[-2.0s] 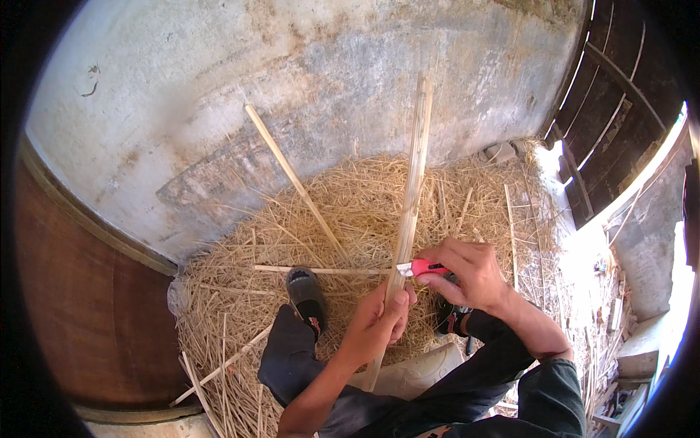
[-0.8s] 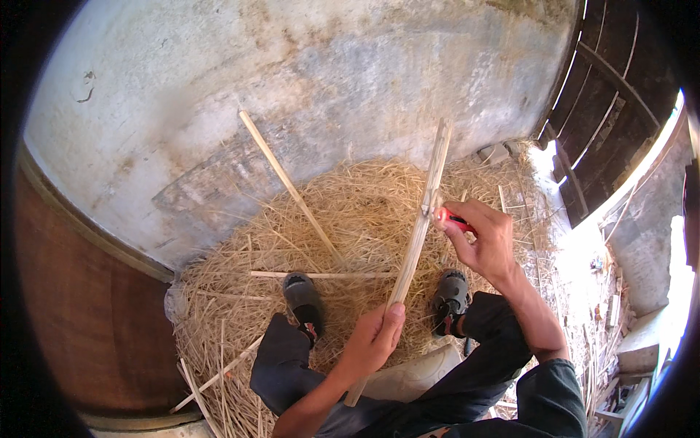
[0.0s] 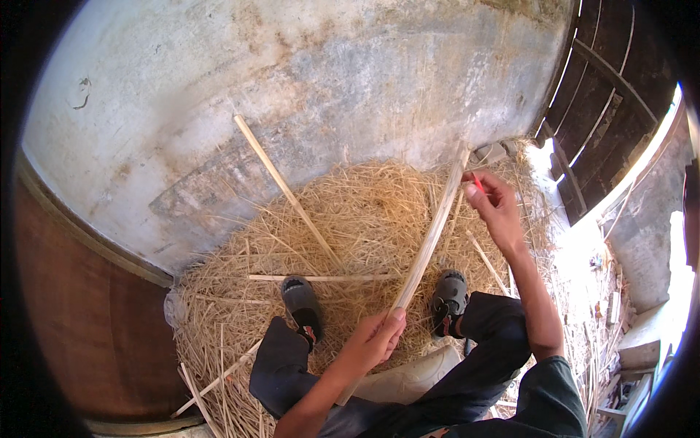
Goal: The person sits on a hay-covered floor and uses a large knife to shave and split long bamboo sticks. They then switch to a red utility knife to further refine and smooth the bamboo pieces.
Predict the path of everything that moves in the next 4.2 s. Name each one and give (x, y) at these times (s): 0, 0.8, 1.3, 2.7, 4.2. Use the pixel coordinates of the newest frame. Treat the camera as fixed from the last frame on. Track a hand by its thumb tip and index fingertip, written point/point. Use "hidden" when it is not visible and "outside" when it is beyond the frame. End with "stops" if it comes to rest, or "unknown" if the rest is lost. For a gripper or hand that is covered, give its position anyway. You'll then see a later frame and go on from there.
long bamboo strip: (418, 272) (392, 266) (377, 274) (378, 278) (411, 302)
red utility knife: (478, 184) (416, 258) (401, 269) (440, 226) (481, 161)
left hand: (399, 309)/(396, 337) (387, 289)/(399, 306) (377, 285)/(387, 307) (374, 293)/(385, 318) (408, 315)/(401, 338)
right hand: (462, 187)/(460, 186) (411, 268)/(412, 251) (395, 283)/(397, 263) (428, 229)/(428, 219) (471, 169)/(477, 171)

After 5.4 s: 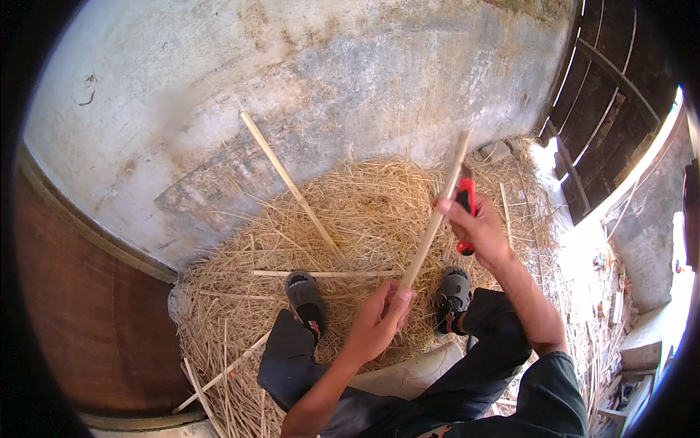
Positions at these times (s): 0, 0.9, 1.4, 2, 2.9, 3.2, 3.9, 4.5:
long bamboo strip: (416, 266) (397, 244) (397, 242) (423, 259) (396, 242) (401, 247) (415, 286) (390, 250)
red utility knife: (466, 208) (411, 272) (411, 271) (483, 178) (412, 268) (424, 249) (482, 169) (485, 208)
left hand: (406, 289)/(415, 300) (397, 284)/(393, 283) (392, 285)/(393, 287) (404, 303)/(401, 311) (394, 287)/(392, 291) (398, 294)/(393, 300) (414, 308)/(407, 319) (391, 289)/(395, 294)
right hand: (442, 204)/(435, 208) (407, 283)/(407, 265) (409, 280)/(410, 262) (472, 180)/(476, 172) (408, 278)/(408, 262) (422, 250)/(423, 232) (473, 167)/(478, 164) (479, 217)/(483, 203)

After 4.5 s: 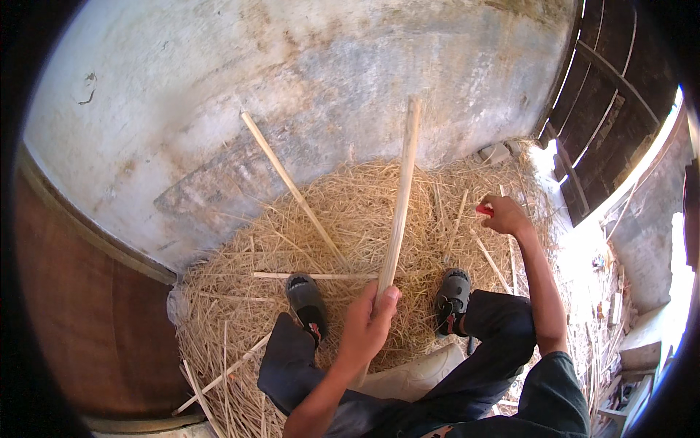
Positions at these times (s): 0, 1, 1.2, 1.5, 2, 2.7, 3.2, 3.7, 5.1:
long bamboo strip: (393, 252) (432, 237) (423, 205) (420, 192) (420, 193) (425, 191) (438, 217) (440, 219) (401, 246)
red utility knife: (486, 210) (476, 191) (450, 234) (421, 266) (420, 264) (426, 253) (473, 193) (486, 182) hidden
left hand: (394, 291)/(397, 296) (405, 297)/(414, 308) (383, 286)/(405, 290) (387, 286)/(398, 278) (390, 289)/(391, 273) (394, 288)/(390, 270) (402, 298)/(401, 281) (398, 302)/(396, 288) (372, 344)/(388, 352)
right hand: (480, 219)/(484, 205) (468, 193)/(462, 186) (440, 240)/(440, 225) (416, 277)/(418, 257) (415, 274)/(417, 253) (420, 264)/(426, 242) (458, 205)/(465, 191) (474, 185)/(479, 173) (486, 230)/(491, 218)

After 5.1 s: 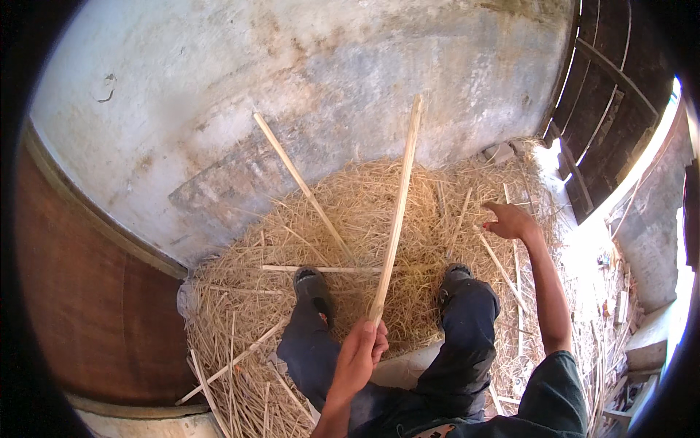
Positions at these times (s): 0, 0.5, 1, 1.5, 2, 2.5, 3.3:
long bamboo strip: (396, 230) (415, 224) (426, 224) (432, 243) (425, 284) (438, 262) (434, 232)
red utility knife: hidden (436, 284) (419, 302) (448, 250) (492, 165) (460, 237) (426, 308)
left hand: (368, 321)/(384, 333) (378, 316)/(400, 328) (395, 321)/(396, 330) (394, 336)/(395, 344) (380, 367)/(386, 376) (393, 339)/(410, 348) (403, 325)/(398, 323)
right hand: (482, 221)/(487, 210) (427, 290)/(431, 269) (411, 310)/(415, 290) (441, 258)/(446, 245) (488, 168)/(489, 167) (434, 246)/(430, 233) (416, 321)/(421, 296)

